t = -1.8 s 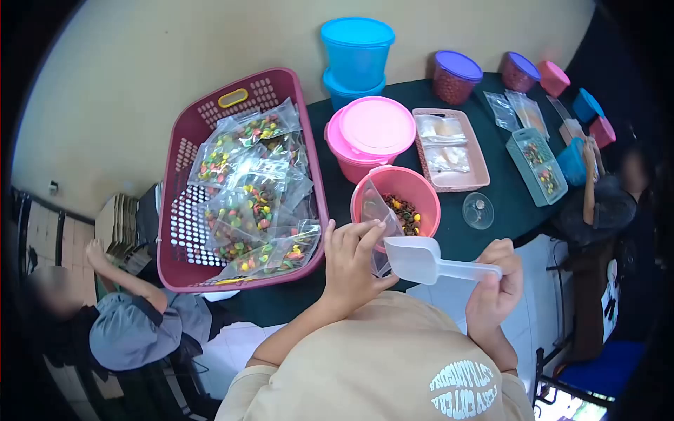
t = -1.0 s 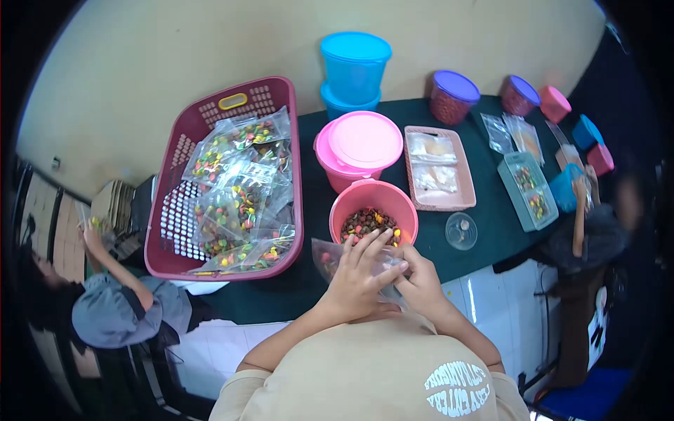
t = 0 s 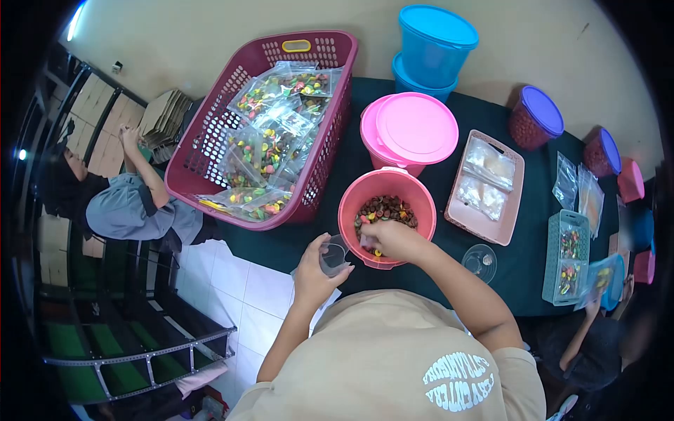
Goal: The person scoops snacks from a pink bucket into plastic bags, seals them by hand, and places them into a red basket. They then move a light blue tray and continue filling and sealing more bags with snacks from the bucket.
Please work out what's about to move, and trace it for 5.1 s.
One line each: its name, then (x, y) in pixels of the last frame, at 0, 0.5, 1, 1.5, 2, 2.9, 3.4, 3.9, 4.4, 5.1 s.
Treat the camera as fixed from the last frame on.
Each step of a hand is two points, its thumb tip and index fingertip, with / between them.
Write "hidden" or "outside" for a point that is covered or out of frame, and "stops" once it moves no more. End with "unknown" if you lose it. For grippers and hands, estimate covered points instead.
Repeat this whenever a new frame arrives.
clear zip bag of snacks: (331, 263) (328, 277) (335, 274) (343, 268) (344, 275) (316, 285) (321, 262) (330, 263) (333, 270) (301, 278)
translucent white plastic scoop: (369, 240) (374, 218) (401, 246) (401, 251) (379, 263) (414, 243) (419, 243) (415, 245) (388, 252) (415, 232)
pink bucket of snacks: (386, 217) (386, 217) (386, 217) (394, 240) (395, 245) (378, 238) stops
left hand: (350, 269)/(326, 236) (346, 274)/(329, 227) (337, 268)/(339, 224) (360, 277)/(358, 239) (361, 285)/(358, 245) (337, 295)/(315, 241) (350, 278)/(323, 230) (361, 280)/(344, 230) (374, 286)/(360, 234) (325, 279)/(315, 231)
right hand: (373, 243)/(368, 240) (384, 229)/(380, 225) (414, 249)/(410, 242) (410, 266)/(412, 251) (398, 273)/(400, 266) (454, 248)/(453, 247) (455, 247)/(456, 246) (460, 247)/(461, 246) (422, 231)/(426, 225) (466, 229)/(465, 226)

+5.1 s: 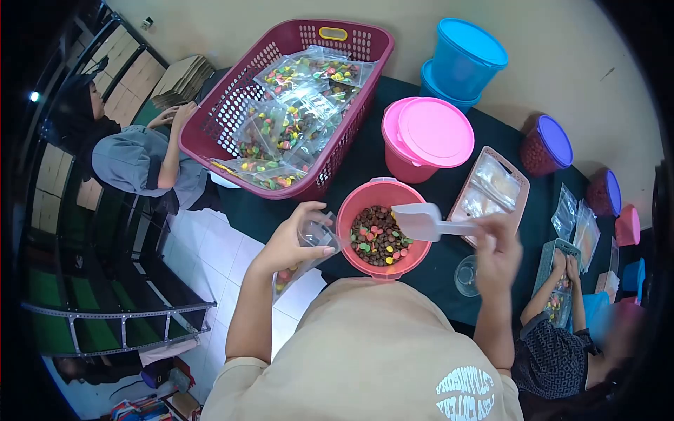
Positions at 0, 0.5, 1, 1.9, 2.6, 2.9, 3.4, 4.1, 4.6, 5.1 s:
clear zip bag of snacks: (305, 253) (320, 259) (340, 255) (343, 257) (322, 260) (339, 256) (337, 265) (331, 267) (343, 259) (357, 251)
translucent white plastic scoop: (428, 223) (361, 247) (405, 226) (385, 245) (411, 239) (394, 253) (379, 253) (370, 260) (390, 234) (406, 242)
pink bucket of snacks: (383, 228) (383, 228) (397, 231) (402, 234) (391, 234) (391, 234) (391, 234) (391, 234) (391, 234) (399, 238)
left hand: (331, 257)/(327, 210) (335, 244)/(330, 214) (350, 257)/(353, 216) (355, 272)/(360, 221) (346, 268)/(334, 219) (358, 281)/(351, 222) (353, 281)/(350, 224) (338, 257)/(332, 223) (354, 264)/(347, 224) (362, 273)/(363, 225)
right hand: (476, 227)/(475, 225) (379, 266)/(372, 262) (422, 245)/(417, 240) (420, 256)/(422, 250) (457, 244)/(459, 242) (444, 251)/(448, 245) (425, 276)/(420, 270) (396, 268)/(389, 263) (406, 250)/(404, 241) (424, 258)/(420, 251)

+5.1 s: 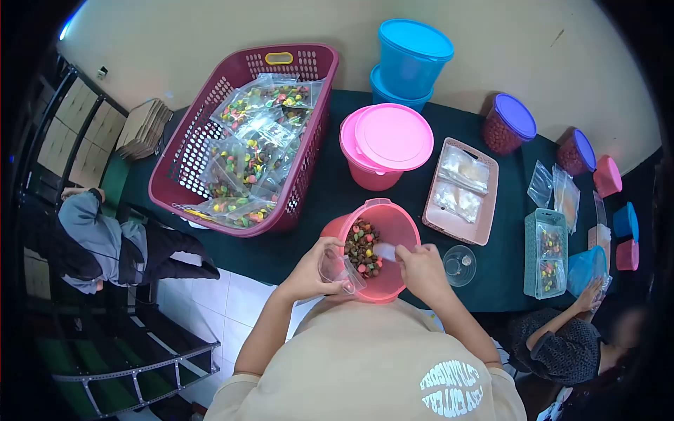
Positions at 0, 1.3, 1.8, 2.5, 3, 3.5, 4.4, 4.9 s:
clear zip bag of snacks: (339, 270) (314, 277) (311, 275) (320, 283) (341, 270) (336, 273) (321, 283) (345, 299)
translucent white plastic scoop: (384, 252) (370, 259) (380, 248) (371, 278) (380, 263) (362, 268) (380, 263) (357, 289)
left hand: (348, 290)/(339, 245) (331, 296)/(309, 249) (326, 289)/(302, 247) (328, 280)/(316, 244) (346, 285)/(335, 243) (347, 291)/(337, 245) (338, 296)/(319, 253) (323, 284)/(384, 234)
right hand: (405, 262)/(400, 257) (417, 257)/(420, 253) (419, 263)/(419, 255) (402, 274)/(390, 268) (395, 280)/(393, 274) (389, 273)/(393, 266) (427, 253)/(431, 247) (385, 267)/(369, 259)

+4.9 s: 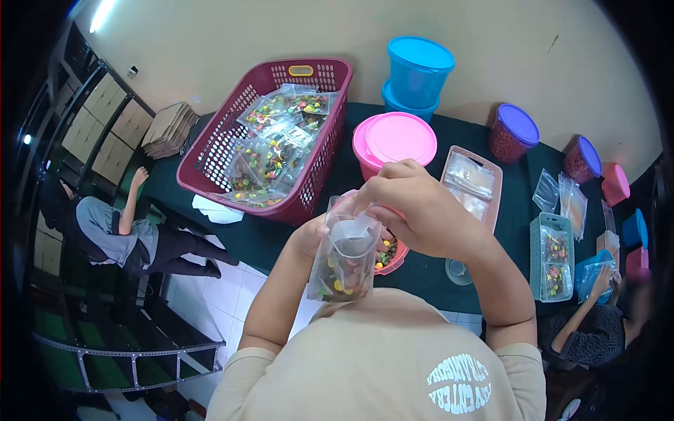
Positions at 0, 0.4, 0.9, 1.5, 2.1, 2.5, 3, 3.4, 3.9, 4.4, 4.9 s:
clear zip bag of snacks: (343, 256) (358, 256) (355, 257) (349, 261) (329, 254) (284, 240) (287, 232) (275, 238) (245, 250) (256, 244) (258, 242)
translucent white plastic scoop: (351, 230) (372, 230) (384, 230) (379, 230) (395, 200) (388, 227) (475, 255) (467, 269) stops
round pink lid: (401, 140) (401, 140) (401, 140) (401, 140) (401, 140) (401, 140) (401, 140) (401, 140) (404, 145) (363, 214) (367, 230)
left hand: (324, 233)/(382, 204) (373, 239)/(390, 202) (378, 227)/(386, 216) (384, 227)/(388, 217) (345, 246)/(350, 213) (241, 255)/(240, 194) (265, 224)/(251, 196) (273, 242)/(258, 212) (248, 264)/(239, 228) (255, 256)/(262, 224) (258, 256)/(269, 222)
right hand: (377, 219)/(362, 207) (393, 223)/(386, 220) (399, 208)/(408, 197) (389, 217)/(398, 202) (431, 178)/(442, 172) (408, 232)/(409, 224) (492, 262)/(498, 259) (479, 264)/(487, 261) (408, 181)/(409, 172) (368, 260)/(368, 253) (352, 276)/(358, 271)

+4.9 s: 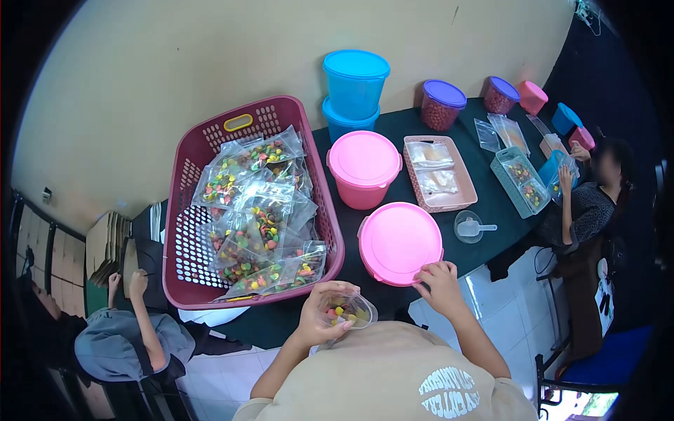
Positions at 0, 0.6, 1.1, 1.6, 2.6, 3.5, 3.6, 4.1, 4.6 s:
clear zip bag of snacks: (343, 313) (387, 298) (410, 283) (465, 245) (478, 245) (481, 250) stops
left hand: (352, 325)/(342, 288) (373, 314)/(356, 268) (375, 280)/(369, 279) (446, 255)/(440, 249) (477, 248)/(470, 245) (480, 252)/(478, 248) (478, 250)/(476, 248) (474, 255)/(468, 255) (467, 271)/(465, 272)
right hand: (416, 286)/(418, 280) (390, 313)/(397, 282) (435, 276)/(431, 266) (483, 236)/(480, 232) (487, 241)/(487, 238) (482, 253)/(482, 244) (478, 253)/(478, 245) (476, 251)/(477, 242) (486, 246)/(488, 238)

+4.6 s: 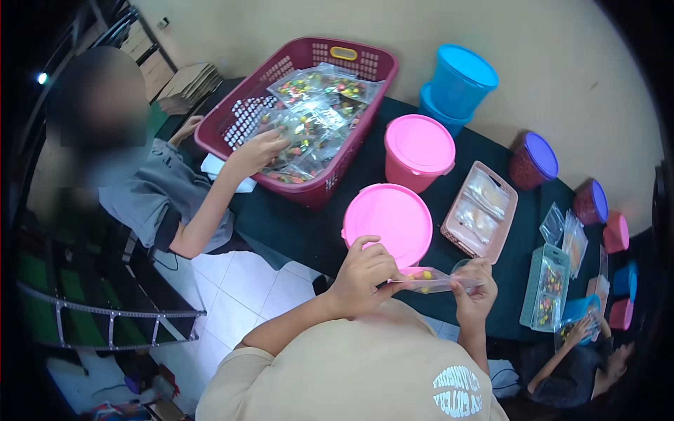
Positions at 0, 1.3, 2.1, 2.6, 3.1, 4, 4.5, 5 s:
clear zip bag of snacks: (432, 280) (309, 85) (302, 75) (279, 93) (279, 130) (283, 122) (287, 117) (345, 87)
left hand: (404, 286)/(399, 282) (228, 103)/(263, 104) (281, 100)/(274, 69) (268, 99)/(282, 88) (273, 125)/(274, 119) (270, 102)/(273, 102) (250, 72)/(258, 75) (276, 92)/(286, 102)
right hand: (444, 284)/(453, 280) (303, 130)/(313, 127) (299, 112)/(309, 105) (268, 120)/(298, 90) (282, 122)/(288, 121) (308, 110)/(308, 113) (284, 133)/(302, 118) (332, 104)/(349, 106)

